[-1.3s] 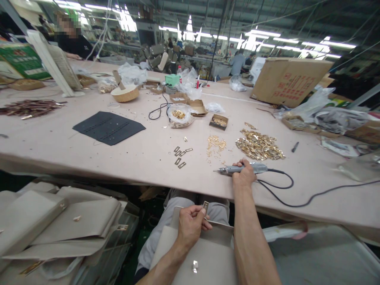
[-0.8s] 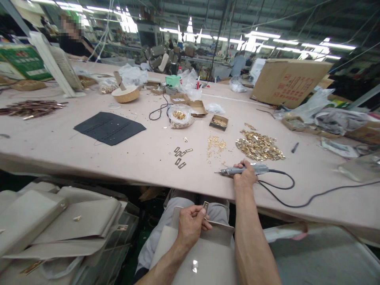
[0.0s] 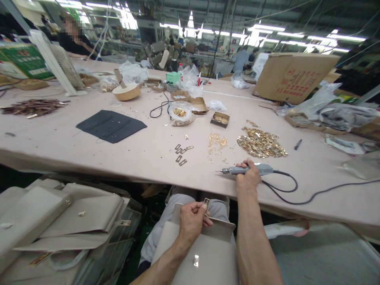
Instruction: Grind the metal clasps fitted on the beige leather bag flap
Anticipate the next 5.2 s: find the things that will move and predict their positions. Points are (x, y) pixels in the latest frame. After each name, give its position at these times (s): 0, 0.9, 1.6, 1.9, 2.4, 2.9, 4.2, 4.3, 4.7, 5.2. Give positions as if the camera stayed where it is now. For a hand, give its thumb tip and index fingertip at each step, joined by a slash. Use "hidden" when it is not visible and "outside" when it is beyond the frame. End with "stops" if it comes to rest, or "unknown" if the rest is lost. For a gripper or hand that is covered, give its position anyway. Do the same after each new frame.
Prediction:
grey corded rotary tool: (247, 170) (244, 168) (244, 169) (244, 169) (244, 169) (250, 181) (232, 191) (231, 192) (247, 190) (253, 161)
beige leather bag with metal clasp: (196, 251) (195, 253) (195, 252) (196, 252) (196, 253) (198, 258) (197, 260) (197, 260) (196, 251) (195, 243)
right hand: (247, 158)/(250, 164) (243, 158)/(247, 163) (244, 157)/(247, 163) (246, 157)/(247, 165) (245, 157)/(247, 165) (247, 169)/(253, 173) (212, 187)/(218, 189) (212, 187)/(218, 189) (231, 192)/(234, 187) (252, 150)/(259, 153)

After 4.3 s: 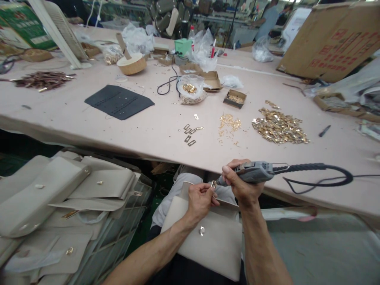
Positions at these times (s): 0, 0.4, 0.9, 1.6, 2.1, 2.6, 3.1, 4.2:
grey corded rotary tool: (247, 173) (268, 172) (273, 144) (268, 143) (267, 142) (268, 143) (268, 144) (258, 182)
beige leather bag with metal clasp: (203, 230) (203, 223) (202, 216) (202, 209) (203, 208) (202, 208) (202, 209) (204, 228)
right hand: (225, 167)/(231, 169) (249, 174)/(252, 169) (274, 132)/(281, 135) (270, 132)/(274, 137) (270, 131)/(273, 137) (271, 133)/(275, 138) (271, 134)/(276, 138) (246, 172)/(250, 173)

